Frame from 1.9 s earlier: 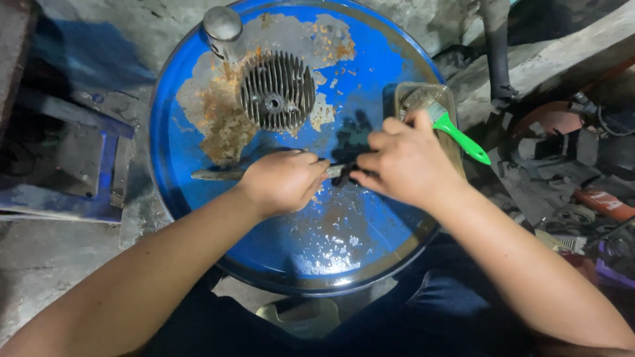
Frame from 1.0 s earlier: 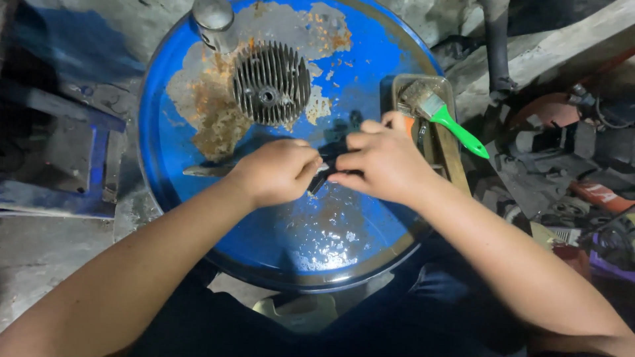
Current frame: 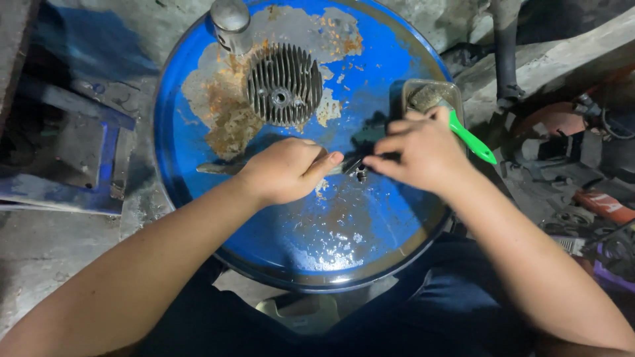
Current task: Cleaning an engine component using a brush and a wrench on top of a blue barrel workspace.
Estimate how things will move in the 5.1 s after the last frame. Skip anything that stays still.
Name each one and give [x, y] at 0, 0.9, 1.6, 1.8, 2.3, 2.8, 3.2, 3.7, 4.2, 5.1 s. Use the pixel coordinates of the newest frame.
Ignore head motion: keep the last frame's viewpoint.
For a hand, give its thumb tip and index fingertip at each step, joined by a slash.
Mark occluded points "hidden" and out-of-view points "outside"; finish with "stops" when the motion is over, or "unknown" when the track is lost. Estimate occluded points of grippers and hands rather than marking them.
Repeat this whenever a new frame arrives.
small black wire brush: [361, 161] [353, 169] [354, 168] [358, 166] [359, 162] [363, 160] [361, 159] [351, 172] [368, 156] [385, 154]
left hand: [336, 152]/[312, 181] [341, 158]/[314, 180] [342, 168]/[319, 180] [342, 170]/[318, 180] [328, 172]/[315, 180] [328, 174]/[316, 178] [326, 174]/[321, 173] [325, 174]/[321, 175] [324, 176]/[321, 174] [327, 175]/[326, 168]
right hand: [369, 165]/[381, 159] [364, 171]/[377, 167] [364, 173]/[376, 168] [369, 170]/[381, 165] [370, 166]/[383, 160] [371, 162]/[386, 158] [369, 164]/[385, 161] [358, 172]/[374, 168] [378, 155]/[395, 152] [396, 150]/[408, 148]

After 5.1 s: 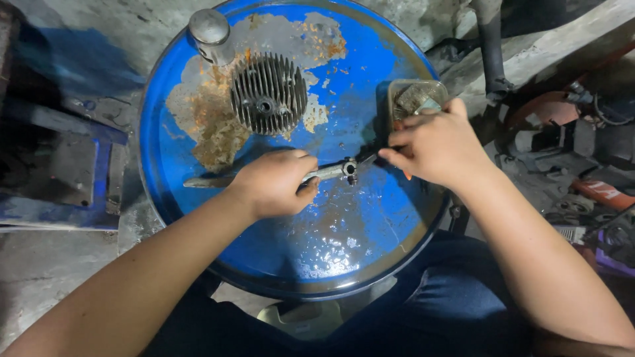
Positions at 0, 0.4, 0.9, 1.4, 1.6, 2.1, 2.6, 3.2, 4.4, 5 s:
small black wire brush: [374, 157] [367, 160] [364, 158] [363, 156] [355, 154] [357, 157] [354, 154] [365, 163] [355, 157] [369, 163]
right hand: [384, 153]/[397, 149] [379, 155]/[392, 154] [375, 154]/[390, 149] [383, 158]/[375, 157] [366, 156]/[360, 153] [374, 162]/[365, 159] [366, 159]/[364, 157] [379, 164]/[377, 164] [370, 162]/[368, 163] [384, 167]/[387, 173]

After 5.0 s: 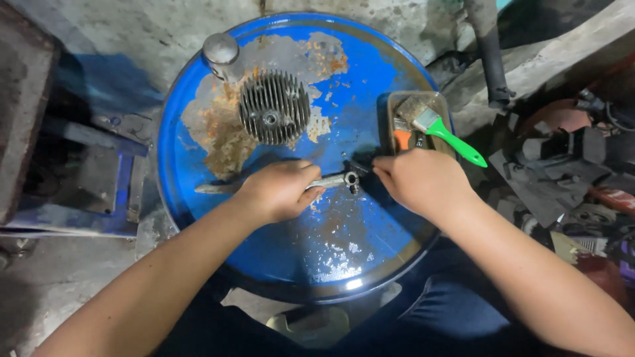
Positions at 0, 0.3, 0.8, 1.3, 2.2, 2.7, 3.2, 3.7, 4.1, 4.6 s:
green-handled paintbrush: [443, 132] [443, 132] [443, 132] [443, 132] [443, 132] [443, 132] [441, 132] [443, 110] [473, 112] [397, 169]
small black wire brush: [368, 170] [370, 171] [366, 171] [353, 165] [420, 133] [418, 163] [426, 181] [426, 181] [426, 181] hidden
left hand: [318, 192]/[315, 184] [318, 193]/[317, 184] [319, 192]/[318, 183] [319, 190]/[317, 187] [323, 191]/[304, 192] [318, 192]/[316, 182] stops
right hand: [382, 173]/[386, 179] [383, 173]/[383, 174] [381, 173]/[376, 173] [369, 171]/[364, 167] [434, 147]/[432, 127] [420, 168]/[417, 163] [452, 154]/[464, 133] [443, 111]/[446, 101] [479, 97]/[460, 102] [390, 160]/[385, 169]

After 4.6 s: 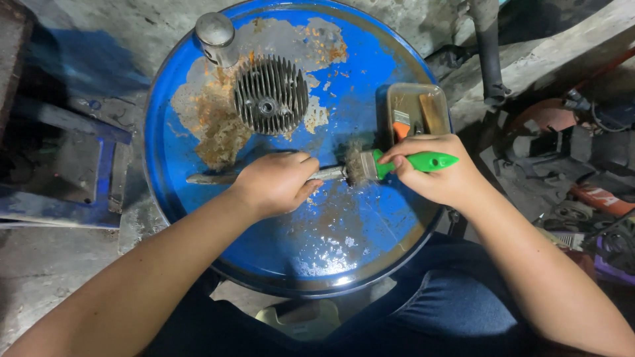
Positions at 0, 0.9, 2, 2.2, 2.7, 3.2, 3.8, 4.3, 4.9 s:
green-handled paintbrush: [400, 164] [395, 161] [394, 172] [395, 163] [392, 163] [391, 174] [392, 168] [395, 158] [397, 156]

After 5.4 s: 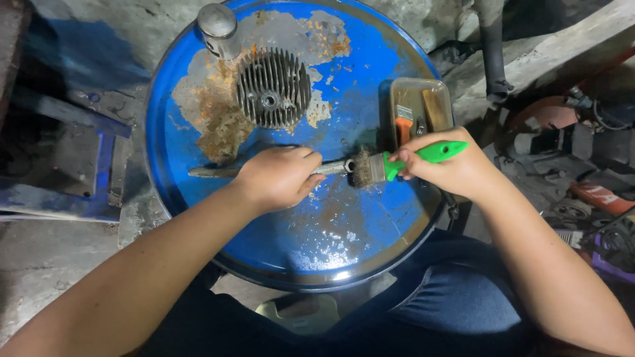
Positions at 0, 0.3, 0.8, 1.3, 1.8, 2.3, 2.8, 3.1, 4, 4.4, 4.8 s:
right hand: [400, 159]/[399, 162] [400, 161]/[397, 167] [402, 149]/[396, 149] [400, 162]/[396, 166] [400, 147]/[395, 151] [396, 156]/[400, 162] [398, 153]/[399, 153] [399, 150]/[399, 152] [395, 162]/[398, 169] [398, 155]/[400, 159] [398, 158]/[399, 162]

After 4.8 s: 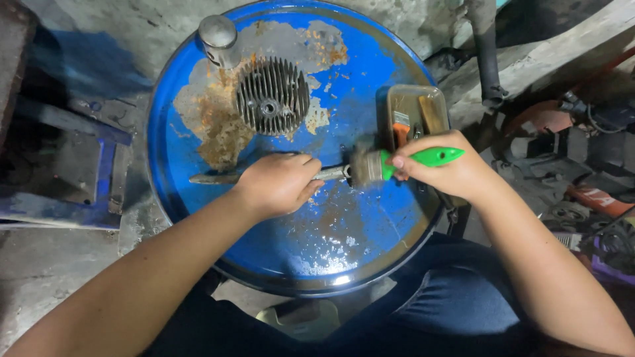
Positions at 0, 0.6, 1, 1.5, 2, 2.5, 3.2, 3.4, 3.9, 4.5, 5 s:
green-handled paintbrush: [402, 163] [404, 154] [402, 163] [400, 164] [403, 168] [402, 157] [403, 153] [400, 165] [436, 131] [445, 121] [442, 136]
right hand: [396, 164]/[397, 168] [400, 155]/[399, 159] [398, 163]/[399, 168] [396, 164]/[395, 165] [395, 170]/[397, 172] [395, 159]/[396, 160] [397, 155]/[398, 154] [395, 166]/[396, 167] [421, 129]/[425, 128] [461, 118]/[440, 113] [434, 156]/[443, 144]

